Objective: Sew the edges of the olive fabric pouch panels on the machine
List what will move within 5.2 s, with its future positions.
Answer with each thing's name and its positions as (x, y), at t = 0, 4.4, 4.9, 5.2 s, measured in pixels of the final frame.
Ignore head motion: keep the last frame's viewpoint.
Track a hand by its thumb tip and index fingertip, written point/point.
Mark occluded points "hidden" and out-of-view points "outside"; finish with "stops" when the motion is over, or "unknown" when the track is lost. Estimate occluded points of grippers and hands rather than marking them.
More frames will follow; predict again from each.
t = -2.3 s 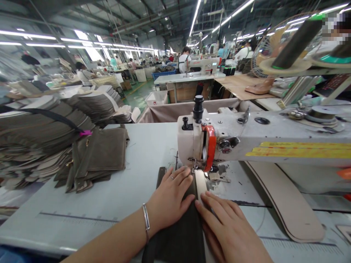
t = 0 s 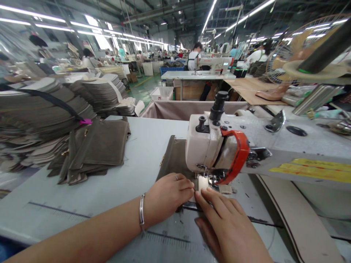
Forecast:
olive fabric pouch panel: (102, 144) (90, 138) (149, 204) (159, 224)
beige rounded strip: (299, 216) (198, 217) (199, 228) (202, 232)
left hand: (191, 198)/(195, 195) (105, 156)/(110, 154) (167, 174)/(170, 165) (178, 175)/(180, 175)
right hand: (201, 217)/(196, 195) (207, 220)/(206, 226) (203, 207)/(193, 193) (205, 206)/(195, 190)

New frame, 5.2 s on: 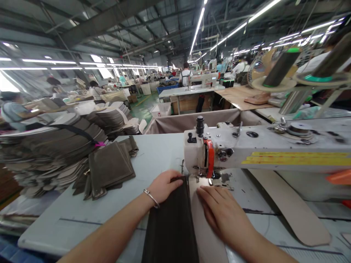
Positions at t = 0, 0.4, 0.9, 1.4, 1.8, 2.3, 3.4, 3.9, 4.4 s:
olive fabric pouch panel: (171, 221) (182, 226) (183, 223) (184, 224) (184, 223) (186, 228) (185, 226) stops
beige rounded strip: (207, 226) (212, 230) (212, 228) (212, 229) (214, 234) (216, 238) (211, 227) stops
left hand: (182, 181)/(184, 181) (192, 185)/(194, 185) (194, 181)/(196, 182) (195, 203)/(199, 190) outside (197, 217)/(202, 209) (198, 202)/(200, 187) (196, 196)/(199, 185) (196, 195)/(200, 185)
right hand: (208, 205)/(198, 191) (207, 203)/(198, 187) (208, 204)/(200, 185) (210, 213)/(200, 194) (210, 220)/(201, 201) (211, 220)/(201, 202) (213, 221)/(202, 201) (212, 221)/(202, 201) (212, 218)/(201, 198)

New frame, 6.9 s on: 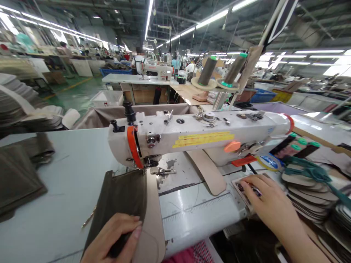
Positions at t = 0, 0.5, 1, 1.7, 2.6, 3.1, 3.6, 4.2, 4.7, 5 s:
olive fabric pouch panel: hidden (123, 203) (124, 202) (125, 204) (127, 204) (126, 215) (128, 209) (128, 211) (127, 198) (128, 188)
beige rounded strip: (153, 213) (153, 213) (153, 213) (153, 213) (153, 213) (153, 213) (153, 213) (149, 209) (148, 193) (148, 184)
thread snips with pink handle: (253, 190) (226, 202) (185, 219) (145, 234) (149, 235) (198, 212) (242, 192) hidden hidden hidden
loose dark thread: hidden hidden hidden hidden (141, 235) (11, 249) stops

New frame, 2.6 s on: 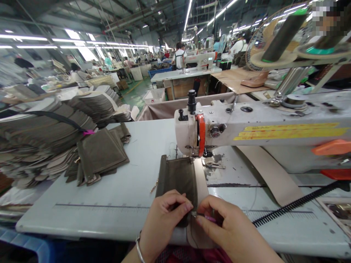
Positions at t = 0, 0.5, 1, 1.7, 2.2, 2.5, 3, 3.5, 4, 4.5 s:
olive fabric pouch panel: (178, 184) (177, 193) (178, 189) (178, 190) (177, 179) (176, 171) (175, 161) (175, 156) (175, 149) (175, 146)
beige rounded strip: (202, 194) (202, 194) (202, 194) (202, 194) (200, 180) (198, 171) (197, 165) stops
thread snips with pink handle: (206, 218) (268, 218) outside hidden hidden hidden hidden hidden hidden hidden
loose dark thread: (192, 214) (121, 189) stops
left hand: (192, 202)/(194, 209) (92, 188)/(83, 169) (192, 236)/(200, 227) (193, 216)/(199, 206) (194, 199)/(201, 186) (192, 201)/(199, 198) (191, 182)/(195, 181) (190, 178)/(194, 178) (191, 172)/(193, 172) (188, 168)/(192, 167)

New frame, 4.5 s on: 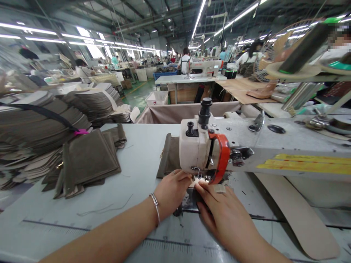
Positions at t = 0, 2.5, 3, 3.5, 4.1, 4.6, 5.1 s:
olive fabric pouch panel: (89, 159) (89, 159) (89, 159) (89, 159) (89, 159) (91, 154) (83, 153)
beige rounded strip: (296, 213) (275, 194) (216, 242) (200, 238) (198, 237) (198, 230) (199, 224)
left hand: (189, 185)/(193, 185) (176, 185)/(180, 178) (188, 201)/(197, 195) (189, 201)/(196, 191) (190, 200)/(196, 189) (97, 175)/(107, 164) (81, 185)/(96, 164)
right hand: (203, 203)/(196, 186) (280, 204)/(293, 184) unknown

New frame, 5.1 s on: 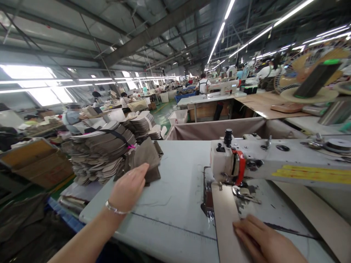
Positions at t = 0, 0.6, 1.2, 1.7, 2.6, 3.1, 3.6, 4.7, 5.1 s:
olive fabric pouch panel: (143, 161) (186, 217) (211, 224) (211, 223) (215, 222) (212, 223) (212, 216) (205, 187) (206, 179)
beige rounded strip: (229, 226) (230, 234) (238, 238) (238, 238) (242, 244) (236, 234) (235, 225) (229, 198) (229, 194)
left hand: (144, 181)/(151, 169) (186, 181)/(183, 183) (218, 190)/(217, 194) (218, 187)/(219, 189) outside (218, 206)/(222, 194) (223, 228)/(226, 212) (223, 227)/(229, 226) (221, 211)/(226, 211)
right hand: (240, 232)/(232, 226) (233, 210)/(222, 198) (232, 208)/(222, 191) (232, 207)/(222, 191) (243, 246)/(229, 223) (241, 240)/(229, 219) (239, 239)/(228, 218) (236, 232)/(226, 212) (235, 225)/(225, 207)

